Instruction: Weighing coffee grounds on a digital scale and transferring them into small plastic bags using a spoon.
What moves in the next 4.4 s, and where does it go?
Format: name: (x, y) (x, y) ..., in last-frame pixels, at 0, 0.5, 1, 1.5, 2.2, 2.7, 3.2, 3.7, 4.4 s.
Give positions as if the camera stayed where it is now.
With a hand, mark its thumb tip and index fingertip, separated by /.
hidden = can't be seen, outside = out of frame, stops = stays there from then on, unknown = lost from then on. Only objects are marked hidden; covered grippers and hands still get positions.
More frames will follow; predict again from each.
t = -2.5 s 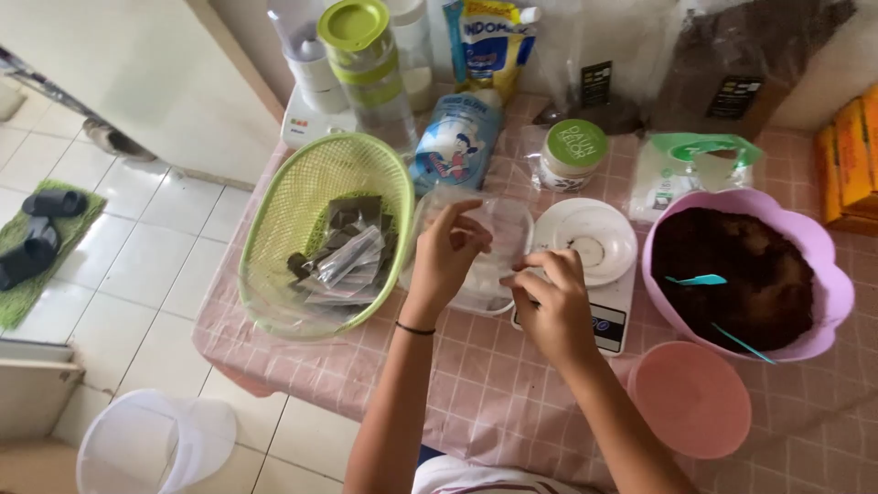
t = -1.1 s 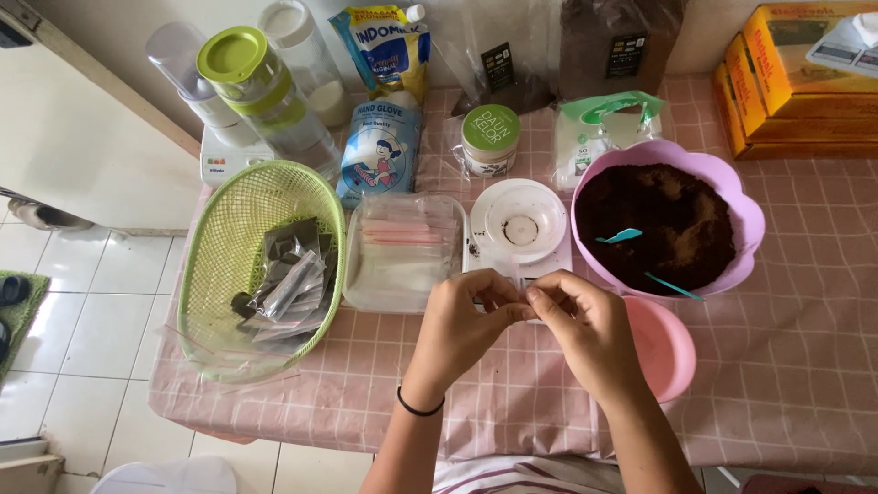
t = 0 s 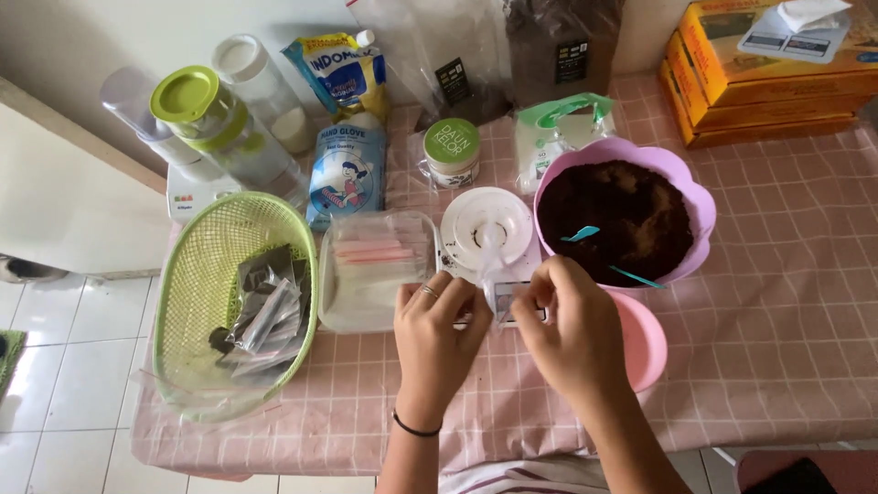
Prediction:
small clear zip bag: (494, 268) (502, 273) (487, 276) (494, 278) (440, 303) (393, 290) stops
teal plastic measuring spoon: (579, 235) (579, 235) (579, 235) (579, 235) (580, 236) (651, 214) (625, 237) (621, 223) (622, 212)
left hand: (478, 290)/(472, 314) (492, 297)/(474, 303) (450, 278)/(456, 301) (461, 294)/(461, 289) (468, 319)/(444, 267) (405, 295)/(403, 257) stops
right hand: (525, 297)/(541, 306) (502, 294)/(501, 297) (527, 271)/(535, 267) (524, 280)/(546, 278) (586, 244)/(592, 229) (675, 207)/(672, 211) (639, 235)/(629, 229) (644, 223)/(639, 216) (647, 211)/(644, 203)

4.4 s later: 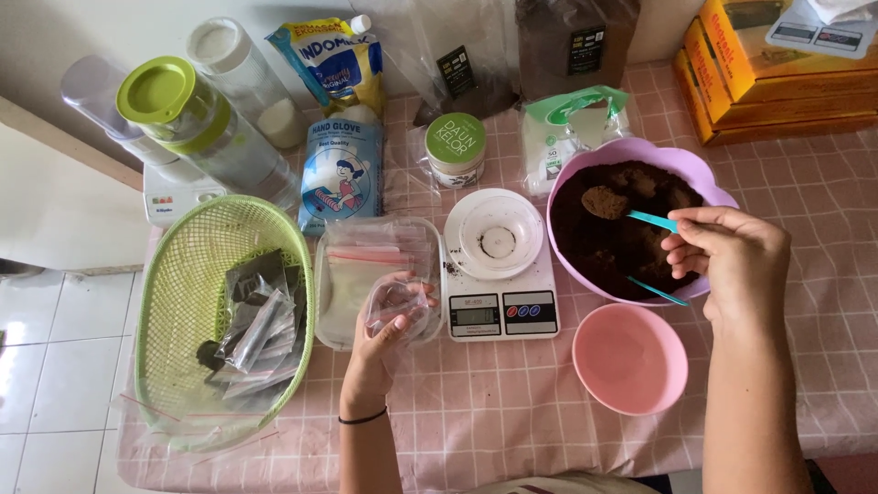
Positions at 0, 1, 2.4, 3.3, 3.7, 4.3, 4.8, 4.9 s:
teal plastic measuring spoon: (642, 217) (540, 228) (541, 221) (518, 220) (658, 195) (631, 240) (630, 230) (634, 226)
left hand: (407, 318)/(412, 277) (397, 314)/(404, 273) (397, 312)/(401, 274) (396, 313)/(401, 274) (398, 317)/(402, 284) (396, 322)/(401, 281) stops
right hand: (676, 222)/(673, 213) (566, 231)/(556, 224) (570, 225)/(556, 223) (565, 224)/(534, 232) (685, 213)/(681, 198) (647, 243)/(638, 230) (662, 240)/(656, 228) (670, 238)/(665, 227)

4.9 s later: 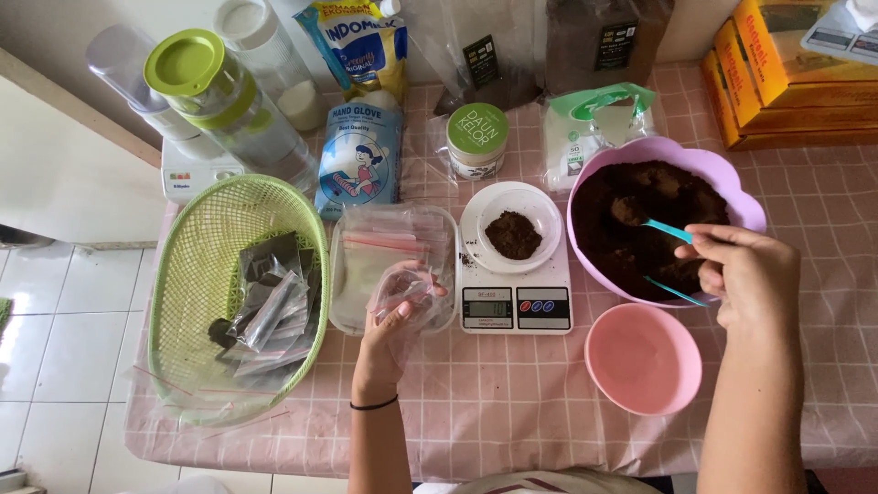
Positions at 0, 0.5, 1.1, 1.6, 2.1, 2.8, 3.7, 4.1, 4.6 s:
teal plastic measuring spoon: (657, 225) (662, 212) (566, 223) (573, 219) (586, 205) (581, 203) (576, 199) (576, 200) (553, 214)
right hand: (693, 238)/(689, 228) (702, 226)/(697, 216) (589, 233)/(581, 221) (600, 229)/(591, 213) (613, 216)/(603, 206) (610, 215)/(598, 208) (612, 211)/(598, 208) (613, 210)/(599, 206) (587, 220)/(571, 226)

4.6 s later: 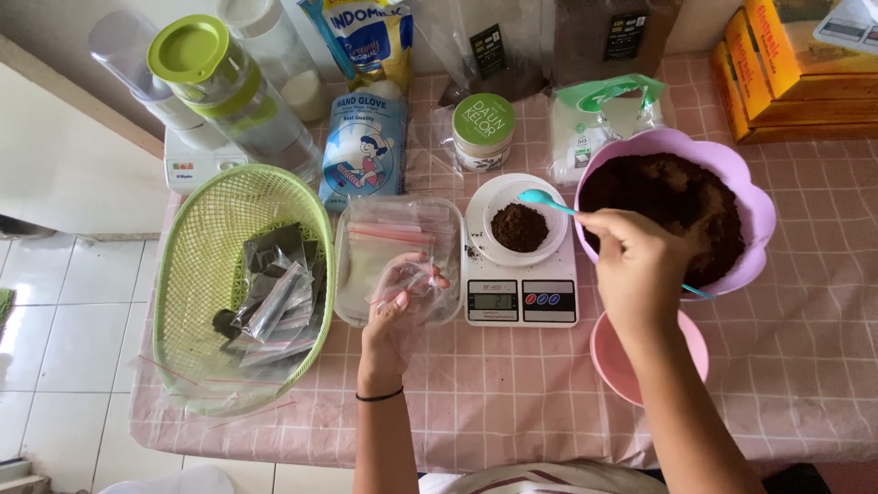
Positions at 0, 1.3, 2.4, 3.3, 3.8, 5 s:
teal plastic measuring spoon: (560, 207) (574, 220) (704, 204) (536, 245) (597, 223) (549, 238)
right hand: (595, 213)/(578, 220) (598, 229)/(595, 212) (748, 238)/(739, 220) (557, 257)/(550, 244) (624, 239)/(624, 224) (573, 248)/(565, 243)

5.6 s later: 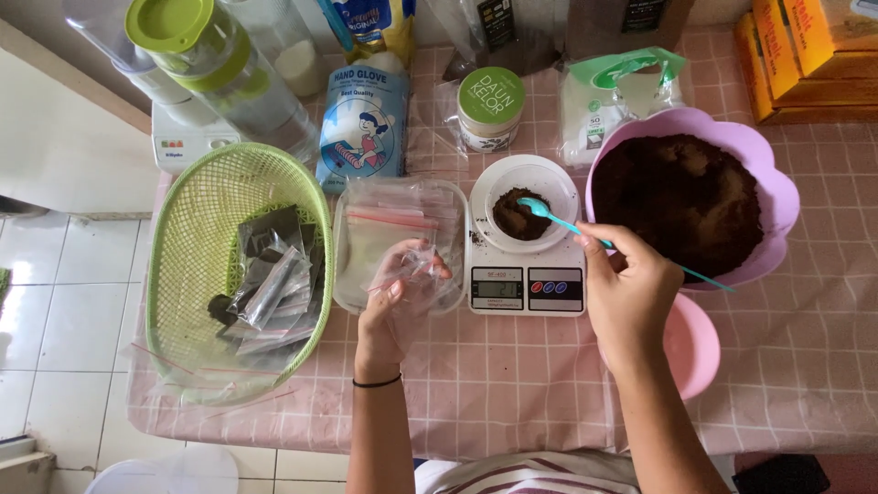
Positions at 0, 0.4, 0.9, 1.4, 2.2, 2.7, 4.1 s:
teal plastic measuring spoon: (562, 222) (556, 233) (604, 210) (623, 206) (590, 199) (652, 214) (631, 201)
right hand: (585, 235)/(577, 223) (575, 246)/(570, 230) (632, 227)/(634, 218) (646, 228)/(651, 217) (625, 227)/(633, 216) (675, 227)/(677, 213) (657, 215)/(656, 208)

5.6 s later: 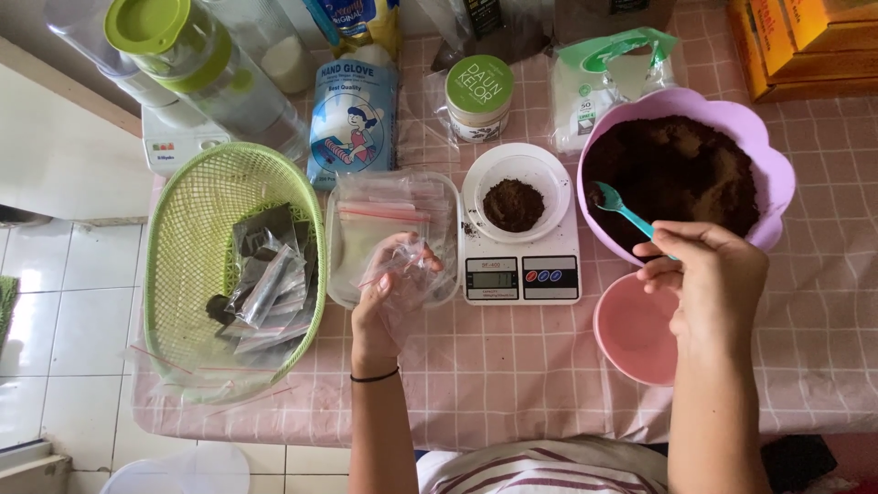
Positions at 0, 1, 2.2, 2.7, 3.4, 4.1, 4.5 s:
teal plastic measuring spoon: (632, 217) (565, 179) (653, 207) (674, 189) (563, 198) (544, 207) (543, 210)
right hand: (654, 233)/(654, 224) (605, 200)/(589, 198) (669, 212)/(666, 206) (700, 203)/(701, 192) (586, 205)/(579, 200) (562, 222)/(560, 208) (561, 224)/(558, 211)

